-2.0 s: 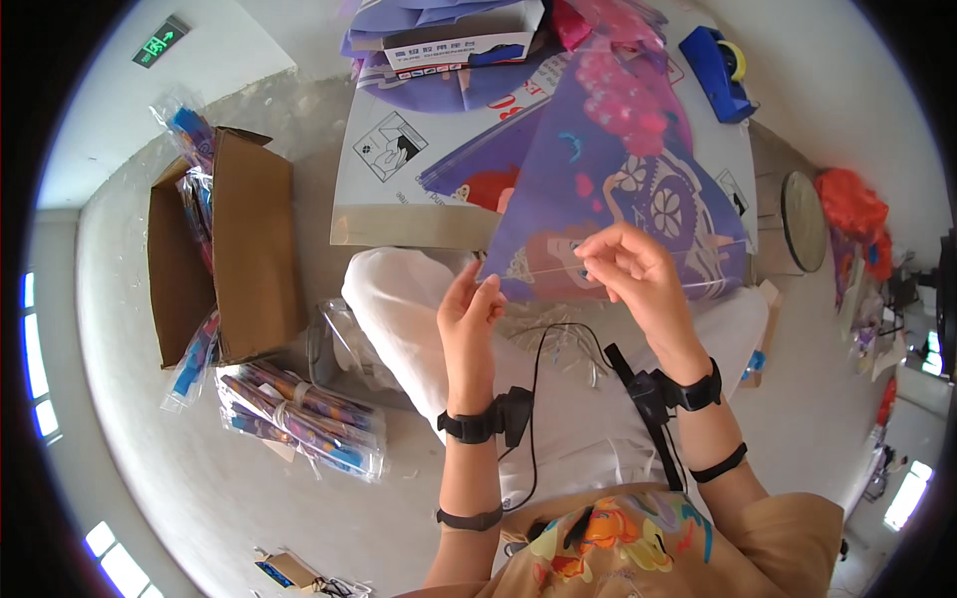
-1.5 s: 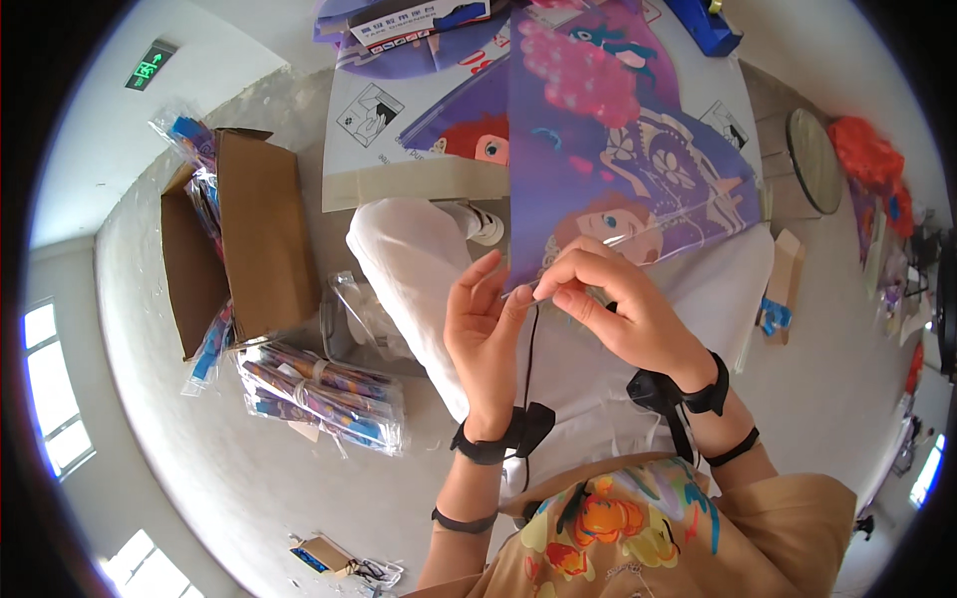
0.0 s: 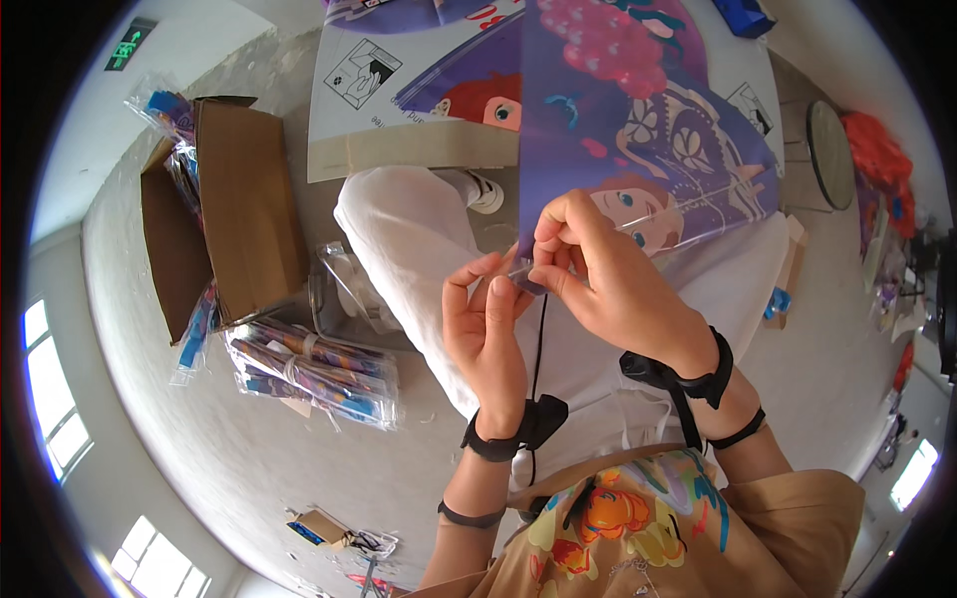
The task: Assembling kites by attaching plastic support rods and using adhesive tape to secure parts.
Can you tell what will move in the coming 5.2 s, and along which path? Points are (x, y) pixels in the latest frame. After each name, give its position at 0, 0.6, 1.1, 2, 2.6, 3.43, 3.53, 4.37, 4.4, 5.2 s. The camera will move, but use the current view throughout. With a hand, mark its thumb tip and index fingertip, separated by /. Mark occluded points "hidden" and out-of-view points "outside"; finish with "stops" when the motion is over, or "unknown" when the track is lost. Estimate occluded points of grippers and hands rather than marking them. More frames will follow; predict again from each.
purple princess kite sheet: (636, 127) (629, 121) (610, 113) (598, 118) (604, 119) (599, 126) (601, 127) (861, 191) (903, 187) (605, 165)
left hand: (492, 279)/(491, 256) (542, 278)/(512, 251) (560, 260)/(544, 250) (531, 255)/(502, 224) (480, 266)/(493, 244) (482, 248)/(475, 266) (473, 250)/(468, 267) unknown
right hand: (543, 268)/(551, 233) (531, 259)/(543, 233) (526, 256)/(543, 227) (530, 255)/(549, 237) (526, 241)/(541, 218) (580, 212)/(611, 187) (613, 205)/(639, 189) (870, 171)/(893, 100) unknown

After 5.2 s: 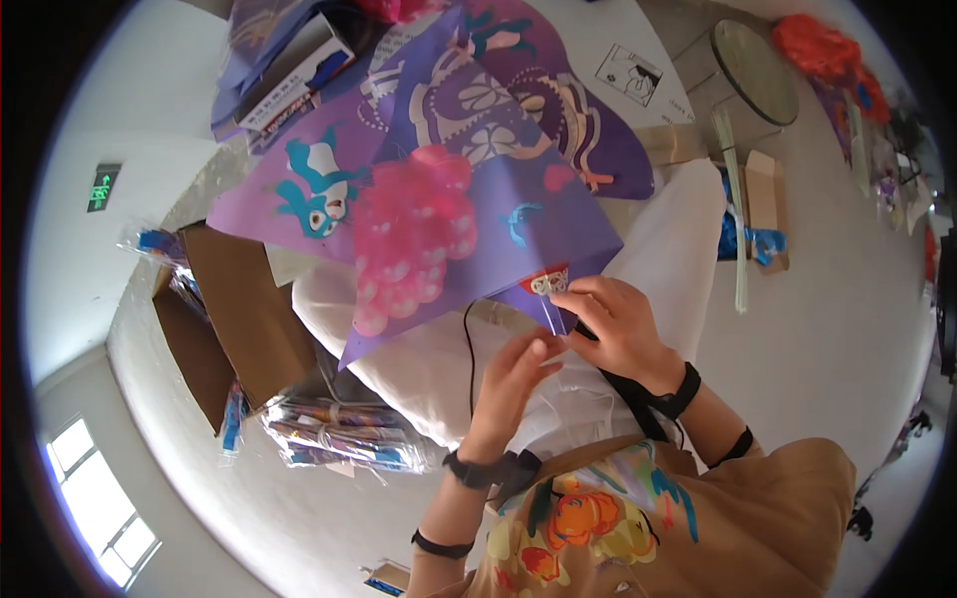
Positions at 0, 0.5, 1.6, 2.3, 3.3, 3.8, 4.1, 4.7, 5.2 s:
purple princess kite sheet: (464, 202) (472, 218) (471, 179) (461, 161) (471, 162) (481, 169) (482, 170) (479, 170) (473, 173)
piece of clear tape: hidden hidden hidden hidden (585, 268) (569, 275) (570, 275) (574, 285) (556, 294)
left hand: (538, 342)/(551, 337) (540, 320)/(547, 308) (546, 317)/(543, 309) (530, 290)/(528, 287) (545, 265)/(557, 265) (546, 273)/(557, 275) (548, 272)/(560, 273) (565, 265)/(564, 261) (543, 271)/(544, 272)
right hand: (570, 323)/(561, 297) (575, 354)/(570, 349) (609, 162)/(617, 135) outside (596, 274)/(601, 254) (580, 284)/(604, 277) (579, 285)/(602, 278) (611, 292)/(613, 294) (581, 300)/(565, 311)

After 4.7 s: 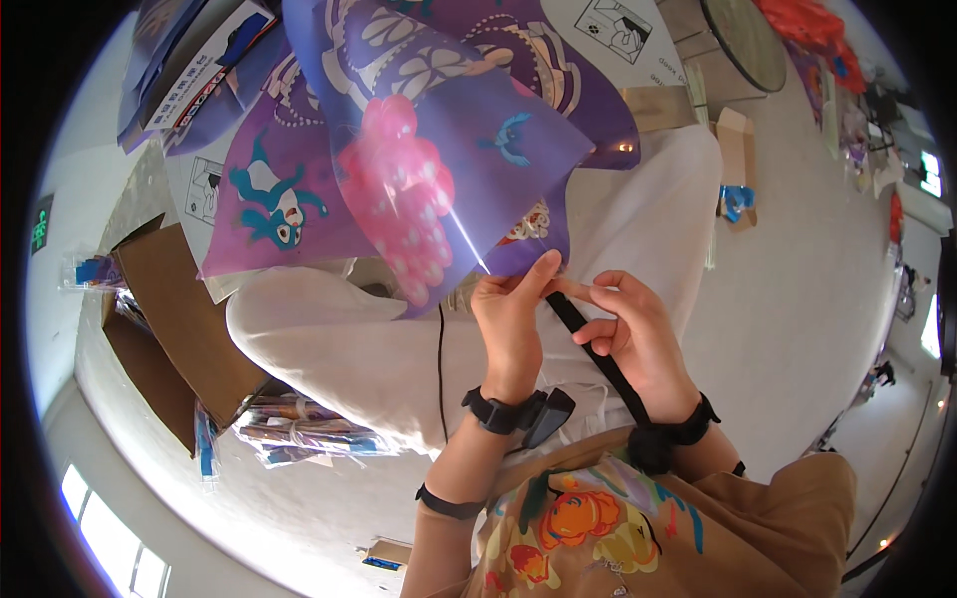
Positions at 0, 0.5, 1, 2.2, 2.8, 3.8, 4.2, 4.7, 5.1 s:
purple princess kite sheet: (434, 142) (427, 147) (426, 147) (392, 288) (375, 532) (281, 375) (404, 143) (408, 99) (400, 74)
piece of clear tape: (556, 278) (538, 293) (547, 283) hidden hidden hidden hidden hidden hidden
left hand: (544, 254)/(542, 248) (520, 265)/(521, 265) (528, 270)/(531, 266) (572, 440)/(563, 425) outside unknown
right hand: (602, 288)/(600, 286) (568, 300)/(549, 312) (565, 279)/(557, 299) (543, 408)/(503, 299) (476, 443)/(342, 309) (574, 259)/(574, 214) (642, 120)/(680, 88) (627, 9)/outside outside

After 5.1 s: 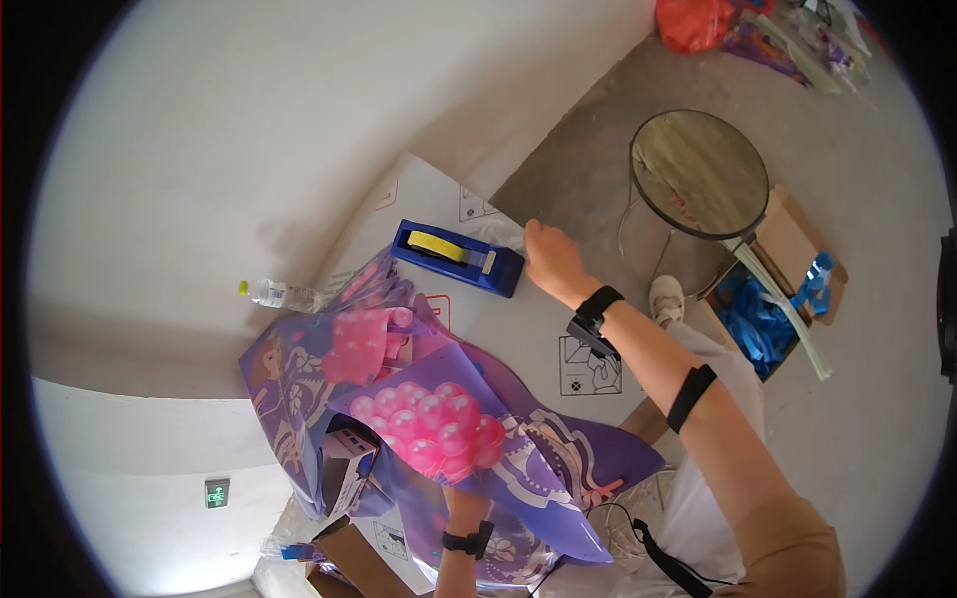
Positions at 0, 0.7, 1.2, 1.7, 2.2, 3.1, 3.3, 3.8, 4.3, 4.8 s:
purple princess kite sheet: (478, 463) (476, 468) (475, 466) (480, 465) (476, 456) (484, 455) (489, 458) (500, 464) stops
thin white plastic rods: hidden (482, 183) hidden hidden hidden hidden hidden (569, 394) (493, 548) outside
white tie strip: (501, 233) (497, 191) (486, 201) (476, 210) (472, 208) (465, 204) (474, 212) (646, 456) (588, 565) (737, 464)
left hand: (492, 460)/(478, 436) (487, 459)/(468, 437) (476, 455)/(468, 437) (469, 446)/(467, 429) (489, 452)/(466, 432) (482, 476)/(454, 451) (473, 469)/(441, 445) (523, 466)/(531, 429) (527, 561)/(550, 532) outside/(370, 596)
right hand: (539, 254)/(536, 242) (531, 226)/(532, 226) (498, 234)/(494, 229) (501, 221)/(497, 220) (516, 229)/(515, 224) (501, 223)/(501, 217) (508, 234)/(513, 227) (660, 510)/(660, 507) (613, 595)/(598, 580) (754, 465)/(747, 467)

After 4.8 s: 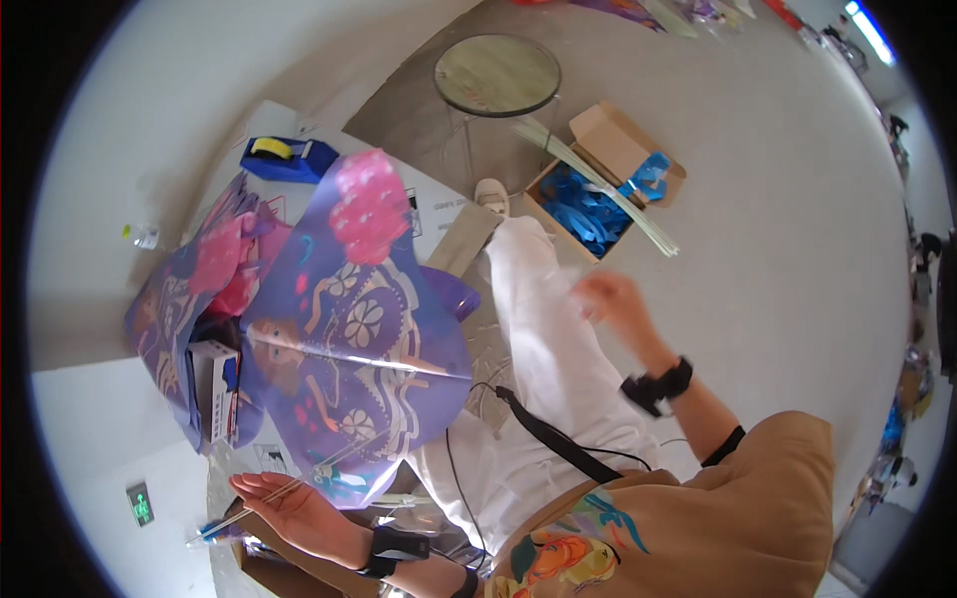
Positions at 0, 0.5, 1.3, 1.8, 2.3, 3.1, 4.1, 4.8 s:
thin white plastic rods: (292, 486) (300, 417) (413, 300) (425, 318) (398, 342) (380, 450) (480, 452) (465, 482)
left hand: (250, 502)/(235, 470) (356, 424)/(357, 390) (233, 388)/(230, 379) (262, 317)/(254, 309) (219, 369)/(206, 357) (304, 475)/(299, 454) (410, 498)/(416, 476) (471, 490)/(461, 479)
right hand: (581, 286)/(577, 292) (437, 429)/(412, 405) (488, 339)/(483, 346) (492, 351)/(492, 357) (471, 366)/(474, 370) (490, 428)/(478, 426) (522, 470)/(521, 463) (483, 497)/(481, 484)

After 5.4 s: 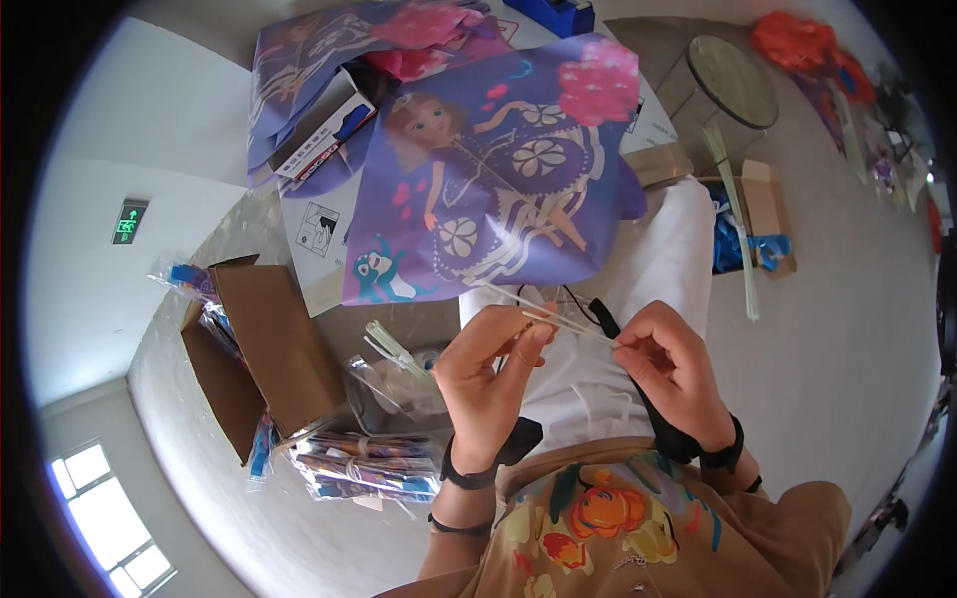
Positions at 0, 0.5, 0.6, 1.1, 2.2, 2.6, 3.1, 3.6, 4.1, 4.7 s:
thin white plastic rods: (568, 324) (587, 321) (585, 329) (585, 335) (602, 338) (595, 332) (565, 341) (574, 351) (563, 339) (566, 329)
left hand: (544, 329)/(544, 315) (540, 335)/(542, 315) (533, 335)/(536, 314) (532, 348)/(542, 320) (523, 361)/(535, 334) (524, 355)/(531, 336) (463, 314)/(484, 302) (476, 336)/(475, 316) (471, 323)/(477, 299) (488, 320)/(486, 301)
right hand: (619, 354)/(628, 349) (634, 351)/(641, 349) (640, 353)/(647, 350) (643, 358)/(651, 351) (656, 353)/(668, 350) (638, 350)/(649, 346) (627, 376)/(633, 374) (641, 383)/(647, 380) (626, 374)/(631, 373) (628, 368)/(635, 366)

